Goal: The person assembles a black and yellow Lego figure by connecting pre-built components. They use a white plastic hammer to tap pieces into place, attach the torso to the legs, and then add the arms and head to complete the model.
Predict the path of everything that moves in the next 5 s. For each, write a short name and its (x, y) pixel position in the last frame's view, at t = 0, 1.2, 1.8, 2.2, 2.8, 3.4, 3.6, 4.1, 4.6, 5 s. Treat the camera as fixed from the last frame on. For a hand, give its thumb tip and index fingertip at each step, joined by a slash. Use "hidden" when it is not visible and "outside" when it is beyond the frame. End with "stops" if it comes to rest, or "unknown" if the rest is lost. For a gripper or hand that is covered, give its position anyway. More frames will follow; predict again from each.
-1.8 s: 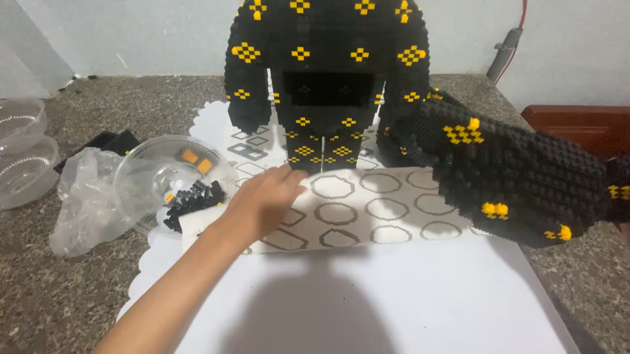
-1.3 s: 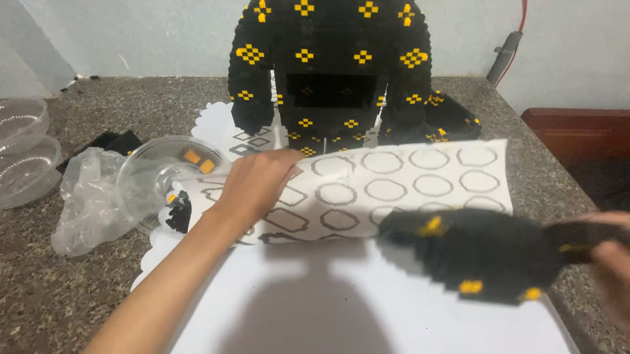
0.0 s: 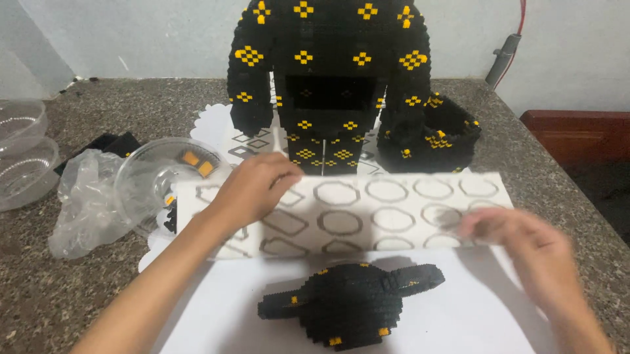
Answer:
black and yellow brick figure body: (331, 77) (335, 91) (338, 69) outside (114, 4) (124, 35) stops
printed instruction sheet: (345, 211) (332, 161) stops
left hand: (296, 177)/(300, 181) (331, 138)/(297, 103) (316, 118)/(296, 74) (229, 43)/(202, 16) (115, 36)/(91, 42) (118, 61)/(89, 72) (119, 64)/(96, 80) (124, 121)/(113, 106) (324, 207)/(327, 158) (413, 119)/(374, 127)
right hand: (495, 223)/(477, 224) (356, 146)/(372, 145) (350, 122)/(360, 108) (274, 52)/(295, 34) (147, 44)/(187, 27) (156, 76)/(182, 57) (159, 79)/(186, 60) (201, 94)/(207, 108) (434, 83)/(452, 57) (417, 162)/(483, 121)

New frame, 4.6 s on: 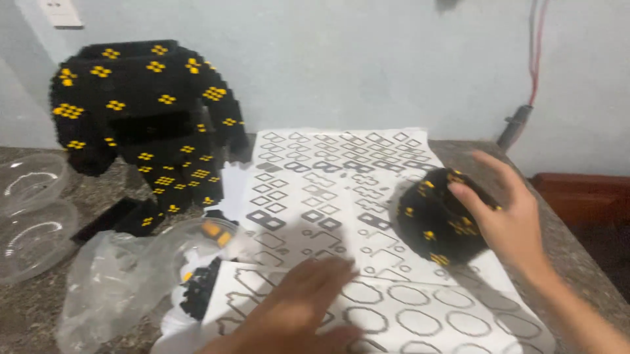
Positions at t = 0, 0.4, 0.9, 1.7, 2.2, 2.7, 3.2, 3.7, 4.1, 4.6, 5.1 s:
round hollow black and yellow brick piece: (448, 216) (439, 216) (487, 204) (579, 234) (583, 246) stops
printed instruction sheet: (349, 236) (349, 236) (349, 236) (349, 236) (349, 236) (345, 242) (351, 229) (349, 230) (348, 223) (354, 228) (355, 241)
left hand: (354, 334)/(352, 269) (433, 212)/(387, 206) (488, 212)/(435, 190) (463, 285)/(453, 251) (303, 305)/(290, 271) (287, 337)/(267, 290) (264, 217)/(266, 216) (299, 342)/(306, 317) (251, 325)/(276, 304) (261, 275)/(269, 275) (284, 263)/(281, 259)
right hand: (456, 186)/(470, 157) (439, 251)/(501, 203) (483, 231)/(542, 193) (559, 257)/(621, 229) (587, 260)/outside (480, 325)/(471, 286) (512, 261)/(503, 235) (471, 343)/(451, 296) (484, 296)/(468, 279) (529, 269)/(505, 255) (492, 240)/(477, 234)

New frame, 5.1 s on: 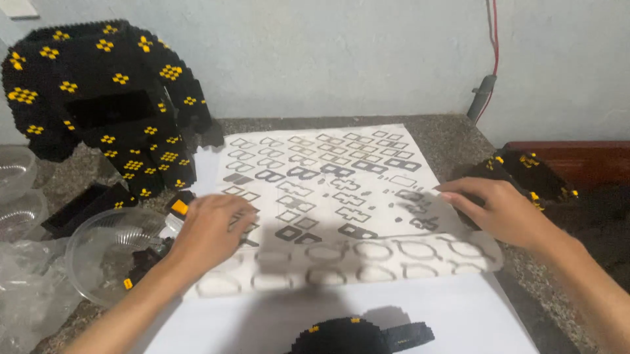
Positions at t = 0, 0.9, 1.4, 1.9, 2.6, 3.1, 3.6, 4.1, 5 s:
printed instruction sheet: (330, 206) (331, 197) (326, 199) (329, 202) (331, 201) (330, 191) (324, 191) (329, 208) (329, 210)
white plastic hammer: hidden hidden hidden hidden (195, 204) (247, 301) (251, 318) stops
left hand: (256, 216)/(255, 215) (225, 144)/(241, 142) (205, 224)/(204, 220) (201, 244)/(203, 251) (175, 218)/(171, 218) (212, 305)/(229, 287) (250, 261)/(235, 219) (242, 246)/(228, 228) (223, 185)/(228, 197)
right hand: (446, 197)/(436, 195) (460, 168)/(444, 154) (419, 271)/(407, 239) (440, 265)/(427, 239) (437, 264)/(425, 232) (421, 239)/(417, 215) (407, 250)/(405, 214) (434, 291)/(423, 240) (444, 275)/(427, 253)

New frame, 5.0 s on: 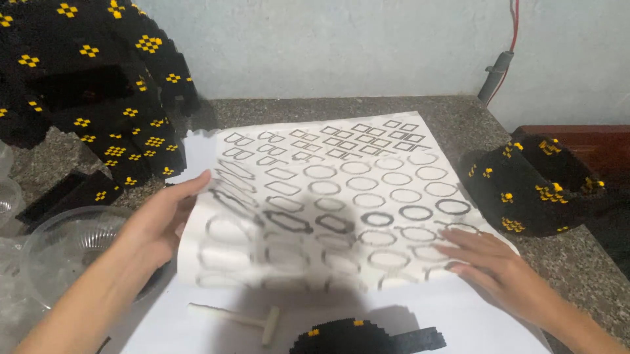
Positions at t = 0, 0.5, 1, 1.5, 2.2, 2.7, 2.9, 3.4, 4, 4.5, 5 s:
printed instruction sheet: (330, 202) (325, 134) (318, 145) (322, 177) (333, 182) (329, 199) (326, 202) (312, 183) (313, 188) (319, 215) (325, 227)
left hand: (212, 176)/(218, 188) (189, 78)/(187, 66) (223, 80)/(210, 45) (253, 259)/(286, 239) (252, 240)/(268, 221) (249, 178)/(252, 186) (254, 177)/(252, 185) (245, 152)/(255, 133) (319, 240)/(319, 210) (311, 276)/(322, 245) (286, 268)/(292, 247)
right hand: (455, 273)/(437, 249) (456, 244)/(446, 205) (403, 224)/(395, 189) (404, 245)/(393, 220) (452, 222)/(433, 207) (476, 188)/(467, 181) (460, 183)/(457, 172) (429, 206)/(423, 180) outside/(397, 285) (405, 343)/(398, 328) (399, 270)/(379, 243)

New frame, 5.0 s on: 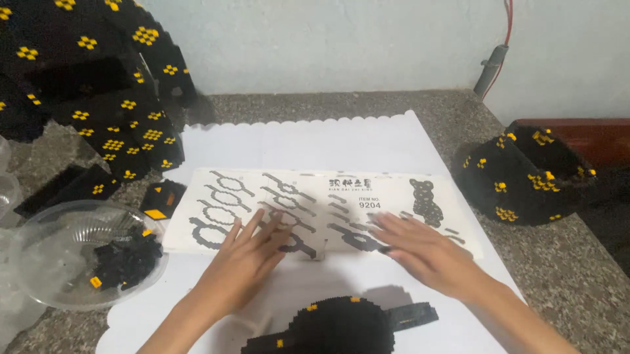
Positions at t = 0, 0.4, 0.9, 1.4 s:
left hand: (282, 256)/(289, 235) (275, 255)/(282, 230) (290, 276)/(302, 248) (271, 267)/(280, 237)
right hand: (393, 256)/(373, 230) (384, 248)/(360, 226) (370, 272)/(345, 249) (369, 272)/(348, 242)

